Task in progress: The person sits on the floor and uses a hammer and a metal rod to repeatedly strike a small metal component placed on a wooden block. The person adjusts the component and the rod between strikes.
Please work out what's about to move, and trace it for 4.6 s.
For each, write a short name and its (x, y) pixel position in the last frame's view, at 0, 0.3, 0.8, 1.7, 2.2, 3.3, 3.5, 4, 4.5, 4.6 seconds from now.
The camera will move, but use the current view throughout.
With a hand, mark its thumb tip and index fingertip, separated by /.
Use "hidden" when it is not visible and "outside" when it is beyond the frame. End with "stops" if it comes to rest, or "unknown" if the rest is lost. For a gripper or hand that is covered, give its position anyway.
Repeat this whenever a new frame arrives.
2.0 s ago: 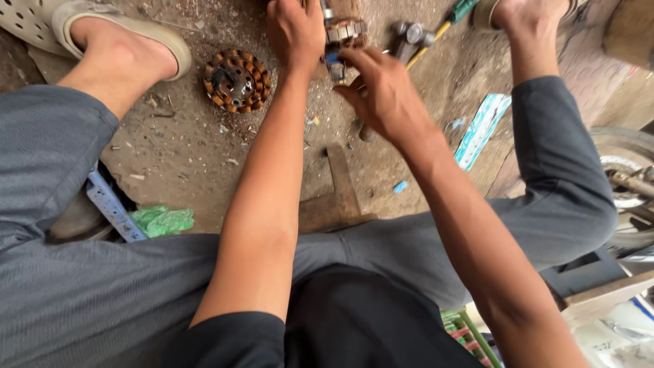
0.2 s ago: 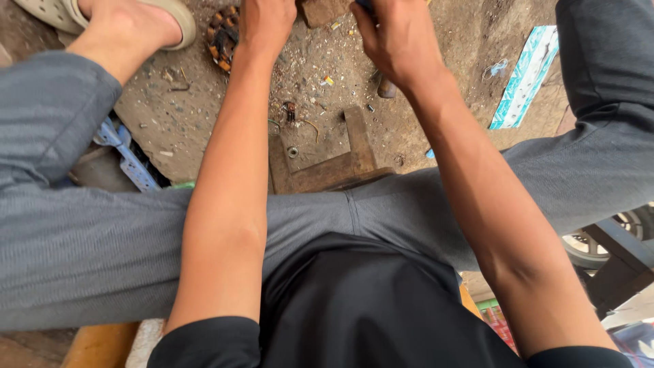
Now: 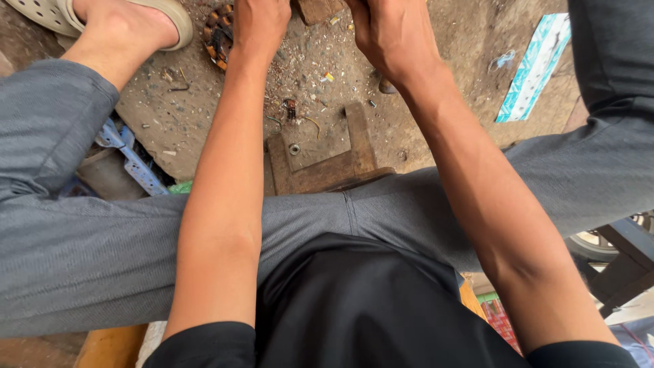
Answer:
ball-peen hammer: (387, 86) (387, 86) (387, 86) (387, 86) (463, 10) outside outside outside stops
blue-handled chisel: hidden hidden hidden (316, 20) (331, 16) outside outside (371, 96) (434, 113) (433, 111)

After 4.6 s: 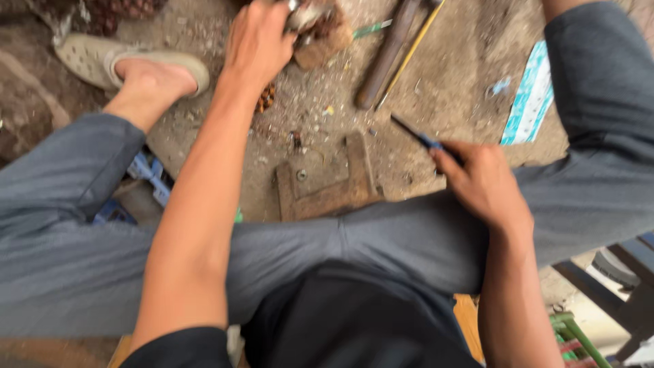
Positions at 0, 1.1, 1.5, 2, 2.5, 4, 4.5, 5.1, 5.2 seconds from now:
ball-peen hammer: (389, 49) (389, 49) (389, 49) (424, 46) (408, 59) (429, 50) (384, 65) (410, 43) (463, 62)
blue-handled chisel: (421, 139) (356, 55) (334, 27) (318, 60) (329, 38) (341, 36) (343, 47) (339, 40) (338, 43)
motor stator with steel shaft: (310, 16) (323, 15) (317, 6) (311, 19) (311, 16) (318, 14) stops
left hand: (291, 40)/(287, 12) (332, 29)/outside (323, 33)/(333, 6) (311, 55)/(324, 15) (314, 34)/(334, 1) (326, 41)/(340, 6) (320, 35)/(337, 3) (318, 40)/(334, 6) (318, 40)/(333, 7)
right hand: (434, 151)/(435, 149) (351, 31)/(339, 20) (369, 12)/outside (424, 54)/(407, 82) (424, 137)/(446, 105) (440, 142)/(460, 117) (413, 131)/(435, 106) (413, 124)/(437, 105) (406, 127)/(427, 107)

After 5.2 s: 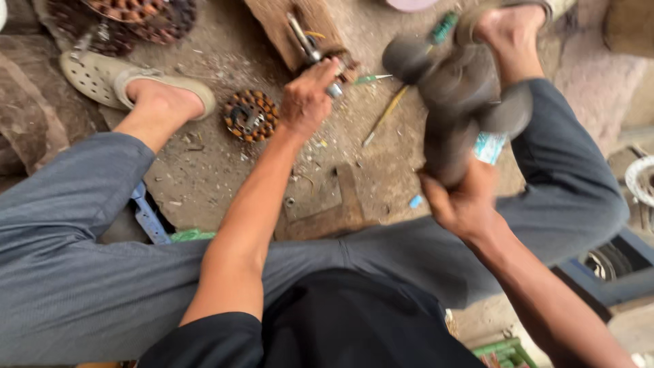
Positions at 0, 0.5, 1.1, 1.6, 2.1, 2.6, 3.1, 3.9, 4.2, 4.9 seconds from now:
ball-peen hammer: (453, 118) (400, 126) (418, 67) (367, 132) (367, 132) (367, 132) (367, 132) (375, 100) (403, 90) (426, 106)
blue-handled chisel: (333, 88) (335, 91) (323, 86) (330, 81) (340, 75) (384, 81) (350, 70) (321, 87) (317, 87) (335, 71)
left hand: (316, 84)/(332, 59) (316, 79)/(333, 58) (312, 93)/(309, 67) (308, 90)/(308, 67) (316, 76)/(316, 53) (317, 80)/(315, 55) (318, 79)/(316, 52) (325, 78)/(330, 49) (322, 72)/(328, 48) (329, 73)/(335, 36)
right hand: (405, 164)/(420, 149) (397, 176)/(415, 159) (403, 92)/(423, 96) (330, 83)/(321, 69) (352, 80)/(352, 66) (402, 81)/(403, 71) (373, 74)/(365, 68) (352, 113)/(371, 118) (399, 111)/(386, 126) (409, 152)/(414, 144)

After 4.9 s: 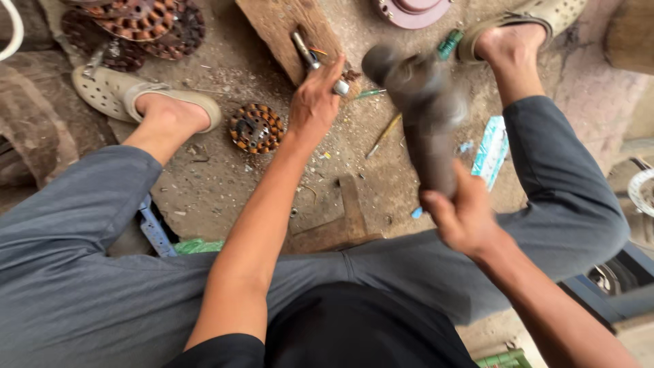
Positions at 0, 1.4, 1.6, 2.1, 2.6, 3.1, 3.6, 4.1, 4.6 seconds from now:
ball-peen hammer: (429, 128) (334, 143) (334, 143) (334, 143) (396, 100) (429, 110) (395, 112) (389, 126) (404, 126)
blue-handled chisel: (339, 86) (359, 98) (361, 96) (339, 85) (323, 115) (341, 101) (342, 84) stops
motor stator with steel shaft: (325, 70) (343, 72) (344, 70) (335, 67) (332, 85) (334, 79) (328, 67) stops
left hand: (333, 87)/(340, 53) (318, 94)/(322, 64) (317, 89)/(325, 61) (343, 88)/(330, 57) (334, 102)/(319, 73) (342, 97)/(323, 64) (349, 86)/(326, 54) (349, 85)/(324, 56) (350, 92)/(324, 54)
right hand: (412, 171)/(417, 161) (365, 106)/(359, 91) (368, 107)/(363, 94) (351, 90)/(346, 94) (367, 111)/(388, 116) (424, 149)/(430, 143) (414, 171)/(426, 152) (404, 173)/(421, 152) (413, 170)/(428, 146)

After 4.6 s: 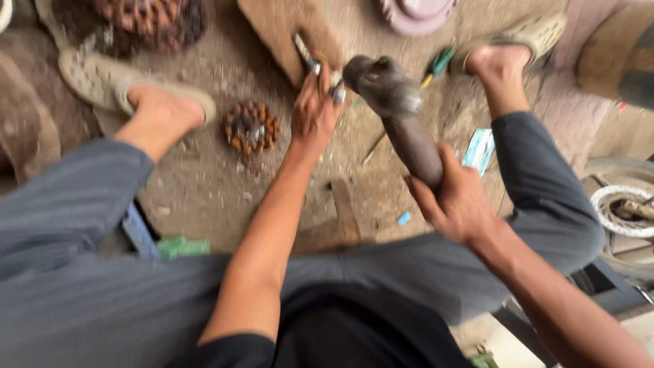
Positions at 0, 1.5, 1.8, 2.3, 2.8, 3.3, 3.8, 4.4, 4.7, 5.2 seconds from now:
ball-peen hammer: (407, 133) (383, 124) (387, 120) stops
blue-handled chisel: (338, 92) (325, 128) (370, 153) (356, 118) (353, 109) (356, 65) (353, 67) (363, 116) (345, 114) (336, 102)
motor stator with steel shaft: (323, 74) (327, 83) (327, 83) (324, 88) (328, 87) stops
left hand: (345, 97)/(323, 58) (317, 121)/(324, 115) (352, 148)/(363, 138) (307, 109)/(302, 86) (312, 108)/(307, 88) (313, 102)/(309, 85) (316, 97)/(312, 81) (308, 107)/(306, 74) (299, 106)/(306, 83) (302, 102)/(311, 82)
right hand: (408, 176)/(424, 154) (370, 144)/(380, 126) (368, 158)/(360, 132) (352, 125)/(348, 110) (344, 104)/(343, 99) (344, 85)/(349, 74) (347, 72)/(353, 66) (362, 121)/(361, 108) (355, 127)/(345, 116) (362, 126)/(343, 121)

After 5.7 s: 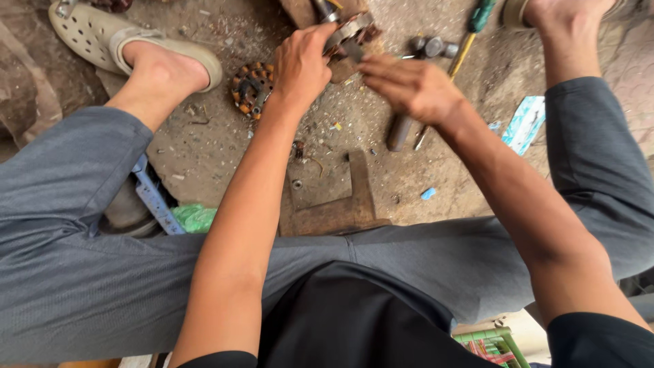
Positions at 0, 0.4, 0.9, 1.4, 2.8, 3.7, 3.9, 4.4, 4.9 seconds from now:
blue-handled chisel: (357, 54) (394, 75) (365, 74) (364, 68) (361, 73) (377, 69) (380, 53) (376, 70) (369, 71)
motor stator with steel shaft: (348, 33) (350, 35) (355, 31) (359, 31) (356, 35) (365, 31) (366, 35) (358, 36) (356, 37)
left hand: (322, 55)/(330, 24) (321, 57)/(330, 30) (326, 52)/(335, 24) (328, 51)/(339, 25) (328, 54)/(338, 24) (335, 54)/(340, 26) (336, 49)/(340, 35) (324, 56)/(337, 22) (324, 61)/(338, 25)
right hand: (380, 82)/(365, 80) (379, 73)/(376, 65) (370, 93)/(367, 67) (368, 77)/(360, 67) (358, 75)/(356, 86) (370, 73)/(382, 54) (382, 65)/(385, 50) (385, 75)/(382, 63) (376, 69)/(365, 65)

